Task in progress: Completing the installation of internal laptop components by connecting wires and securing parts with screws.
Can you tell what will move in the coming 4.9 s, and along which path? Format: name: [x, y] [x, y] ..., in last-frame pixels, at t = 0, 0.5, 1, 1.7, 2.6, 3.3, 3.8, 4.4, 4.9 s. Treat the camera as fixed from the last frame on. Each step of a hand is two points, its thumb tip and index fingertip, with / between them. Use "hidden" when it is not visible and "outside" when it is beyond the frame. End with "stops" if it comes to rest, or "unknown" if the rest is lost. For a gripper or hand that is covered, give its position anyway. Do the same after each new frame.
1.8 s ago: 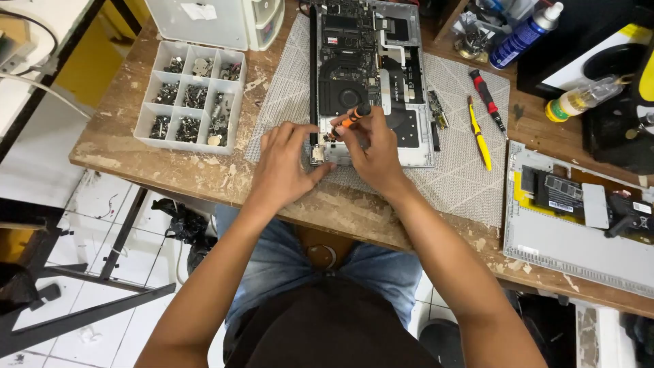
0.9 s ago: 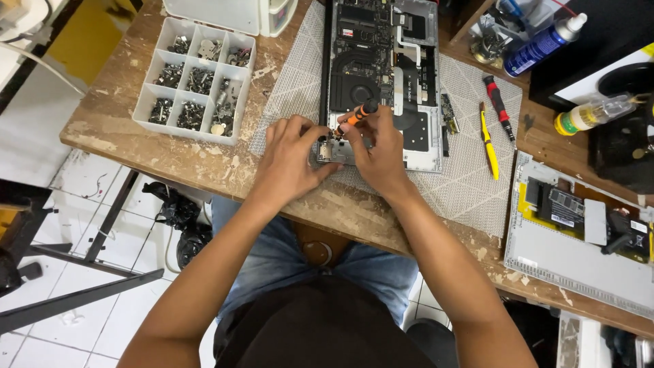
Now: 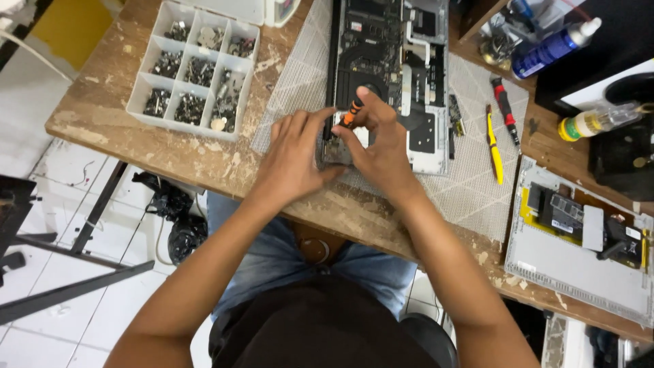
orange and black screwdriver: [350, 114] [355, 112] [355, 108] [356, 105] [351, 109] [353, 110] [343, 112] [354, 110] [299, 106]
left hand: [339, 175]/[332, 110] [348, 118]/[359, 80] [368, 117]/[364, 91] [367, 114]/[365, 95] [371, 116]/[364, 99] [370, 119]/[373, 105] [363, 123]/[353, 102] [360, 118]/[367, 97] [287, 91]/[248, 89]
right hand: [340, 128]/[366, 86] [341, 129]/[369, 81] [342, 131]/[355, 84] [336, 137]/[376, 79] [340, 131]/[352, 110] [338, 133]/[346, 113] [339, 136]/[341, 119] [350, 132]/[338, 116] [352, 125]/[352, 113]

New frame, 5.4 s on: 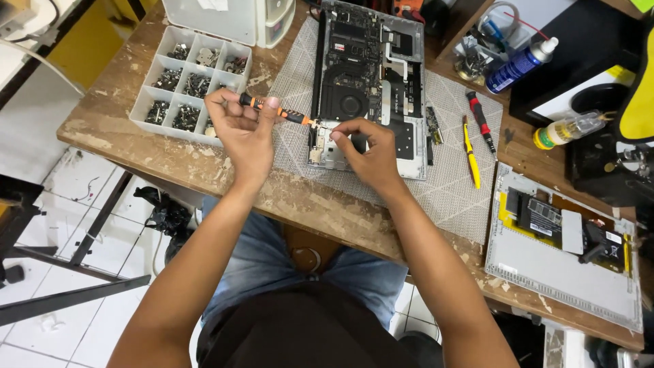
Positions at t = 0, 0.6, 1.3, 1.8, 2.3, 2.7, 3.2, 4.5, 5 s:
orange and black screwdriver: [280, 111] [283, 114] [289, 119] [298, 123] [315, 123] [321, 121] [347, 116] [339, 117] [336, 117]
left hand: [265, 100]/[234, 100] [271, 102]/[236, 104] [280, 114]/[247, 111] [301, 119]/[280, 103] [317, 127]/[314, 110] [322, 126]/[322, 107] [342, 124]/[357, 108] [353, 123]/[356, 103] [356, 123]/[354, 104]
right hand: [333, 135]/[334, 133] [348, 127]/[350, 126] [351, 136]/[347, 131] [332, 137]/[323, 132] [324, 142]/[317, 135] [325, 143]/[320, 139] [329, 136]/[338, 133] [328, 131]/[327, 140] [332, 137]/[328, 134]

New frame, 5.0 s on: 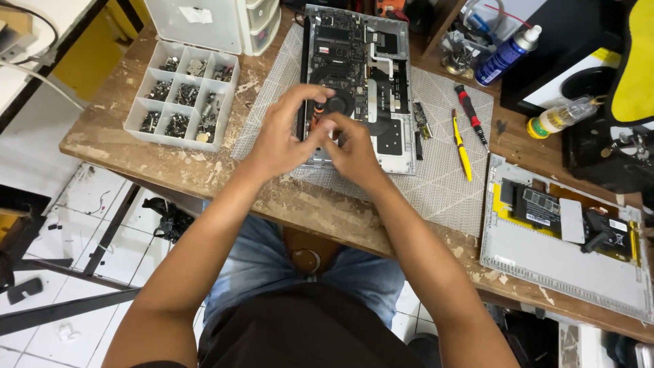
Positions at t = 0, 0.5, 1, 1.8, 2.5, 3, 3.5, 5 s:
orange and black screwdriver: [317, 114] [320, 112] [312, 117] [275, 108] [265, 110] [271, 121] [275, 123] [308, 118]
left hand: [335, 119]/[331, 100] [321, 117]/[330, 103] [318, 123]/[318, 105] [271, 91]/[236, 89] [252, 96]/[219, 101] [269, 115]/[237, 112] [276, 120]/[250, 114] [312, 121]/[315, 103]
right hand: [317, 135]/[312, 132] [317, 138]/[307, 134] [313, 133]/[307, 125] [329, 123]/[324, 116] [318, 127]/[316, 127] [328, 130]/[323, 126] [324, 132]/[320, 126] [327, 136]/[322, 135]

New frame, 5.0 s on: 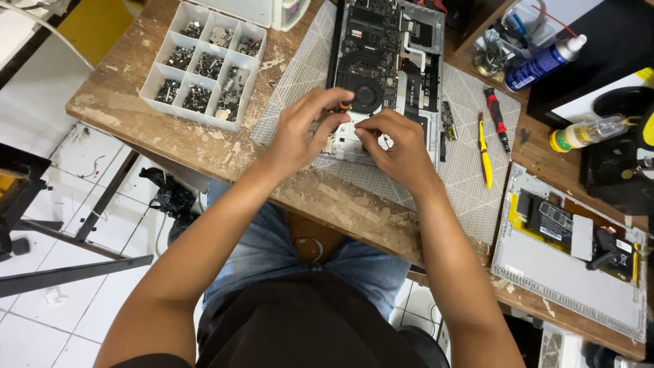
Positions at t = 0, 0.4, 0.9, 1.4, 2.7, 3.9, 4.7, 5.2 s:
left hand: [345, 112]/[352, 94] [344, 119]/[356, 106] [354, 121]/[354, 115] [345, 118]/[350, 113] [353, 124]/[358, 111] [357, 127]/[361, 118] [353, 121]/[360, 112] [357, 125]/[354, 113]
right hand: [357, 130]/[353, 128] [358, 130]/[355, 128] [347, 134]/[347, 133] [328, 128]/[341, 130] [325, 134]/[330, 117] [330, 135]/[335, 116] [327, 132]/[328, 122] [331, 137]/[334, 131]

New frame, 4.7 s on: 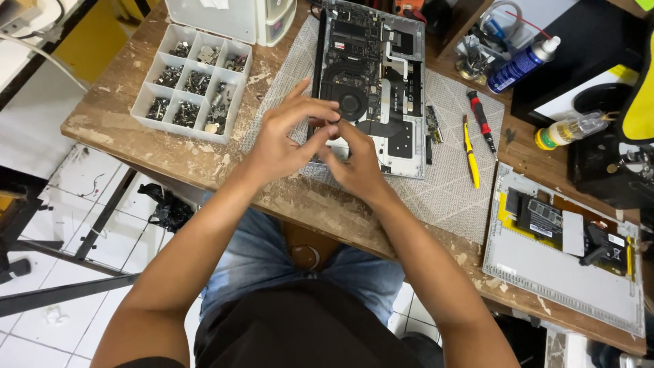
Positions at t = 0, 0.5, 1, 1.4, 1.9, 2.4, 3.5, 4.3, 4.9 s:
orange and black screwdriver: [328, 123] [325, 126] [377, 104] [379, 105] [385, 103] [396, 100] [362, 139] [344, 151] [339, 152]
left hand: [335, 129]/[340, 121] [340, 133]/[335, 122] [324, 127]/[329, 121] [333, 131]/[337, 125] [332, 120]/[337, 118] [320, 121]/[325, 127] [309, 168]/[316, 137] stops
right hand: [310, 141]/[311, 131] [316, 146]/[318, 139] [374, 107]/[375, 98] [380, 105]/[379, 101] [385, 101]/[385, 99] [388, 103]/[392, 99] [348, 146]/[365, 136] [341, 157]/[344, 154] [339, 157]/[344, 154]

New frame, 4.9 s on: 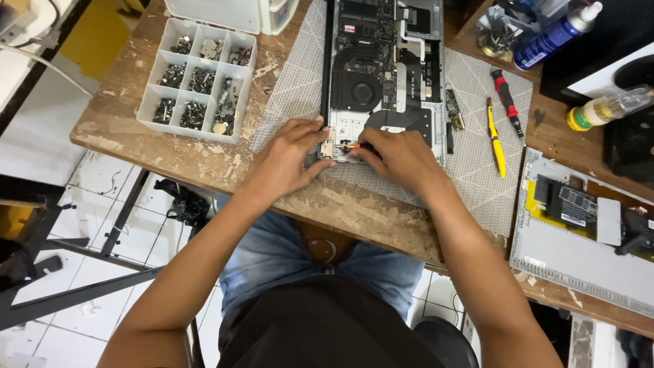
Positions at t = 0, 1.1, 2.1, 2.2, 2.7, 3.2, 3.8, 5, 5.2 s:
orange and black screwdriver: [358, 147] [361, 146] [369, 147] [369, 147] [376, 138] [395, 131] [497, 113] [494, 135] [494, 135]
small narrow circuit board with ports: [455, 109] [455, 109] [455, 109] [455, 109] [455, 109] [455, 109] [455, 109] [387, 131] [366, 144]
left hand: [330, 164]/[328, 136] [335, 153]/[330, 139] [327, 160]/[324, 138] [327, 156]/[323, 131] [333, 156]/[322, 134] [335, 144]/[317, 144] [341, 122]/[339, 122] [320, 119]/[330, 115] [321, 129]/[331, 120]
right hand: [357, 153]/[362, 149] [359, 152]/[361, 146] [358, 150]/[361, 144] [358, 149]/[361, 143] [362, 140]/[363, 138] [375, 131]/[381, 128] [489, 112]/[492, 118] [406, 136]/[402, 125] [386, 149]/[382, 139]

